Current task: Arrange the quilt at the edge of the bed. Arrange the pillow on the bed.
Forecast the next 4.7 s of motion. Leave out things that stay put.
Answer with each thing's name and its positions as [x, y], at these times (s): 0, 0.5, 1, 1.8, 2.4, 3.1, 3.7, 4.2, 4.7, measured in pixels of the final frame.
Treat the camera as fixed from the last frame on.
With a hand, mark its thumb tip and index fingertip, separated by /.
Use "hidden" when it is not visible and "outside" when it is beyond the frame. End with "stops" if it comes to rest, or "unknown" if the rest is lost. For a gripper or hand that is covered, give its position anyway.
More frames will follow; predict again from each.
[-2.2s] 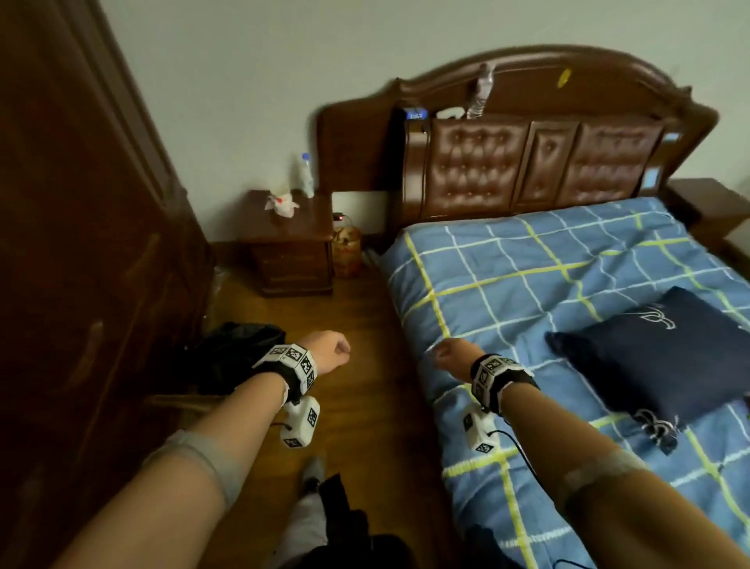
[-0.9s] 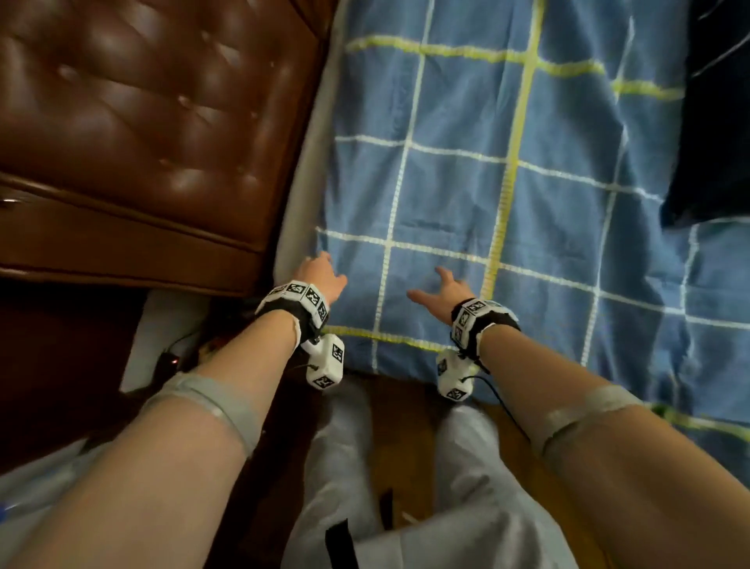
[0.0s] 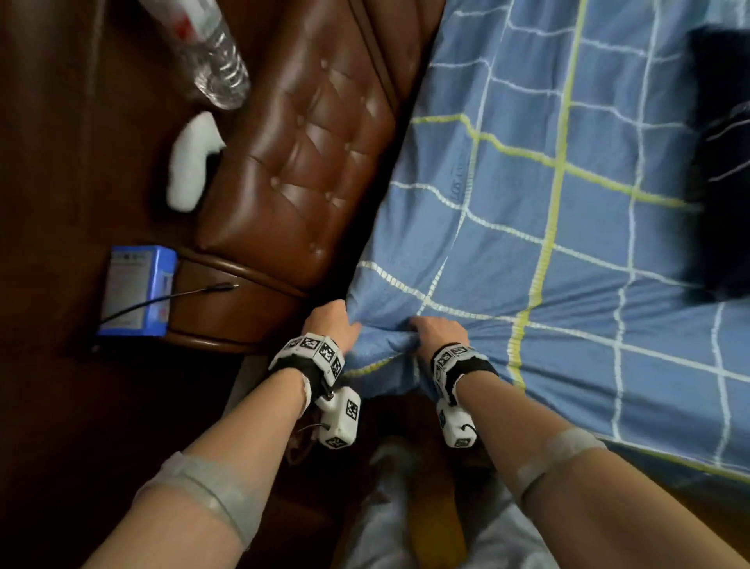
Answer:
blue quilt with white and yellow grid: [562, 223] [585, 256] [727, 242] [727, 242] [522, 245] [604, 262] stops
left hand: [357, 322]/[348, 320] [340, 335]/[319, 319] [452, 342]/[439, 323] [475, 275]/[452, 257] [393, 346]/[361, 322] [516, 290]/[501, 274] outside outside outside
right hand: [422, 337]/[407, 325] [425, 395]/[428, 344] [523, 381]/[533, 334] [591, 297]/[581, 259] [385, 307]/[372, 275] [551, 324]/[561, 290] outside outside outside

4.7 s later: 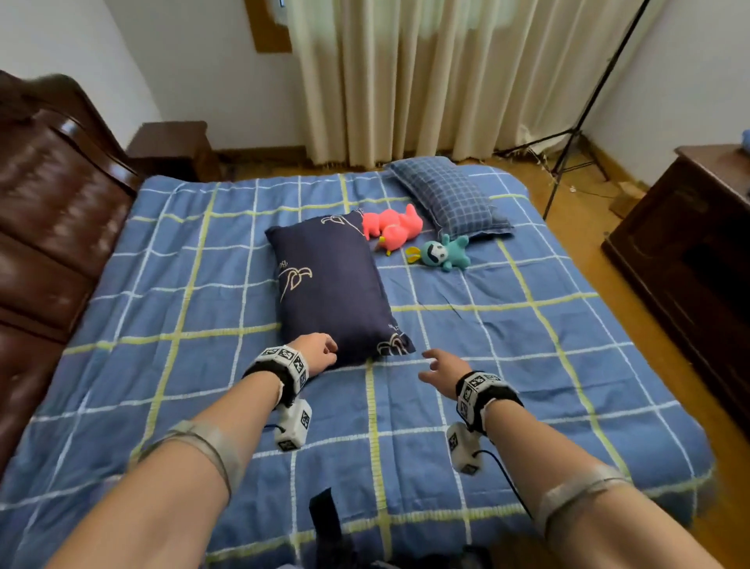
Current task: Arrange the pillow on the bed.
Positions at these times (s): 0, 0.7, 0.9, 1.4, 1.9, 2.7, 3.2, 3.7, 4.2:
blue quilt with white and yellow grid: [387, 375] [387, 375] [387, 375] [387, 375] [387, 375] [273, 458] [270, 477] [312, 450] [491, 387]
navy pillow with swan print: [332, 287] [332, 287] [332, 287] [328, 279] [333, 367] stops
left hand: [334, 355]/[335, 347] [331, 314]/[328, 310] [328, 311]/[322, 304] [324, 340]/[295, 351] [376, 347]/[371, 344] [261, 556]/outside outside [304, 542]/[287, 537] [527, 491]/[511, 468]
right hand: [419, 374]/[425, 354] [417, 335]/[420, 331] [393, 316]/[400, 313] [369, 332]/[378, 334] [405, 365]/[413, 361] [342, 529]/[326, 490] [337, 504]/[338, 504] [366, 556]/[359, 525] [586, 522]/[587, 491]

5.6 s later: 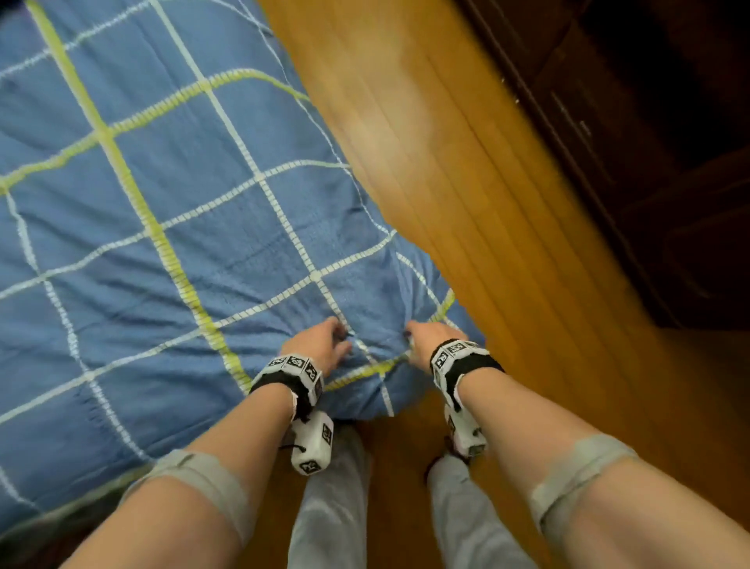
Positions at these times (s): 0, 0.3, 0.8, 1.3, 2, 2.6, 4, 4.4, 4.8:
blue quilt with white and yellow grid: [187, 235] [131, 253] [249, 301] [288, 310] outside stops
left hand: [348, 344]/[341, 339] [303, 382]/[309, 397] [333, 349]/[351, 349] [358, 337]/[359, 359] [333, 210]/[351, 245] outside outside outside outside
right hand: [414, 346]/[414, 332] [385, 293]/[397, 272] [361, 275]/[372, 286] [370, 282]/[380, 282] [366, 131]/[373, 139] outside outside outside outside

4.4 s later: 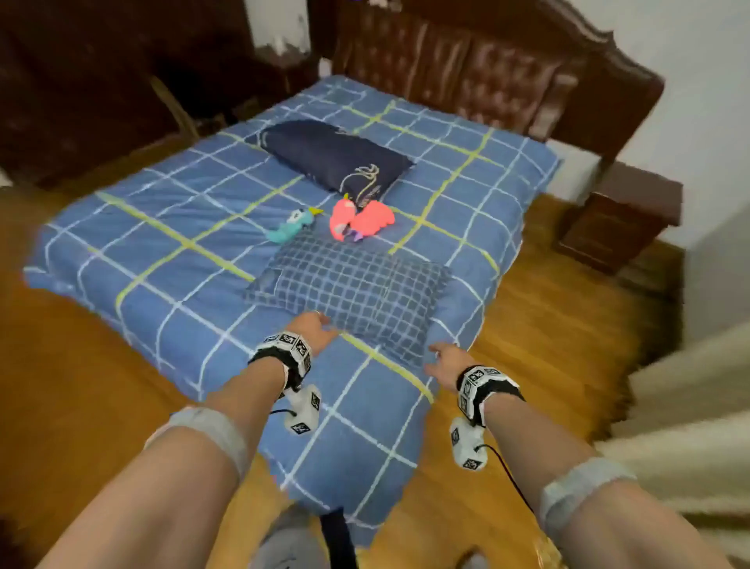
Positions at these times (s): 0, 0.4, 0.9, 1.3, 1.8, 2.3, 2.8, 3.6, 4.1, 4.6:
blue quilt with white and yellow grid: [311, 199] [311, 199] [338, 406] [344, 416] [344, 407] [452, 252] [452, 252] [463, 216] [477, 187] [477, 187]
left hand: [339, 333]/[326, 323] [294, 434]/[263, 457] [315, 471]/[322, 477] [349, 507]/[333, 502] [349, 474]/[354, 486] [496, 352]/[455, 333] [504, 259]/[485, 237] [481, 250]/[477, 251] [507, 228]/[498, 226] [522, 184]/[499, 178]
right hand: [422, 366]/[431, 347] [387, 399]/[407, 395] [375, 441]/[377, 450] [370, 483]/[372, 486] [374, 461]/[374, 484] [537, 343]/[529, 353] [547, 248]/[542, 267] [502, 249]/[499, 259] [520, 239]/[525, 246] [536, 173]/[534, 188]

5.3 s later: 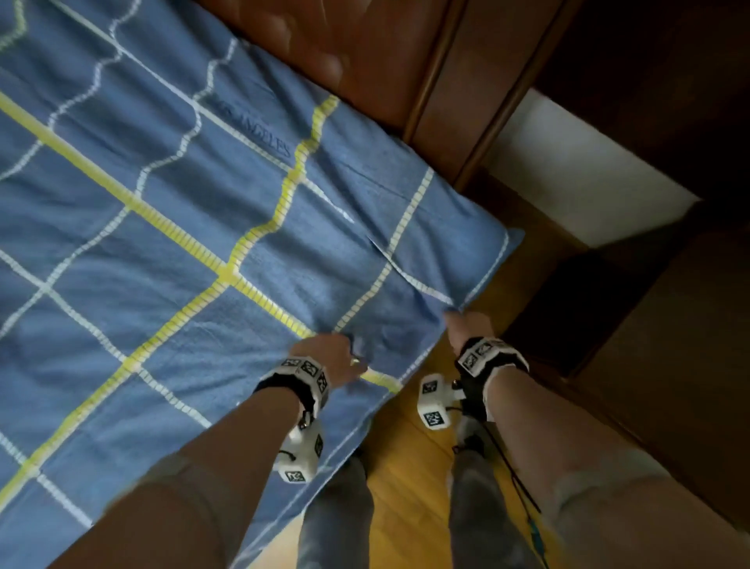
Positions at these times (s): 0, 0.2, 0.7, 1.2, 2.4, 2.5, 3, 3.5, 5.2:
blue quilt with white and yellow grid: [199, 246] [193, 231] [212, 214] [199, 211] [123, 417] [123, 417] [123, 417] [123, 417] outside
left hand: [367, 361]/[348, 358] [371, 282]/[359, 242] [395, 278]/[379, 215] [365, 291]/[371, 222] [218, 501]/[168, 446] outside/[130, 541] outside unknown
right hand: [449, 320]/[457, 318] [442, 237]/[478, 205] [451, 237]/[465, 236] [397, 203]/[406, 219] [286, 391]/[326, 380] [259, 454]/[294, 431] outside unknown

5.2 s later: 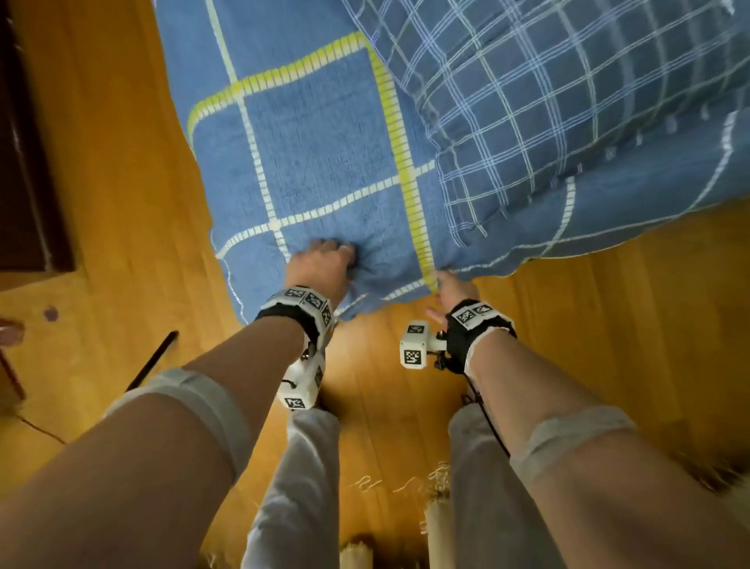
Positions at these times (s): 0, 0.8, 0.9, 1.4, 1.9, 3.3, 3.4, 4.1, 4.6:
blue quilt with white and yellow grid: [340, 152] outside outside outside outside outside outside outside outside
left hand: [349, 274]/[350, 255] [89, 271]/[100, 205] outside outside outside outside outside outside outside
right hand: [440, 274]/[443, 279] [255, 271]/[329, 197] [149, 265]/[264, 155] outside outside [217, 78]/[237, 82] [217, 72]/[236, 72] outside outside

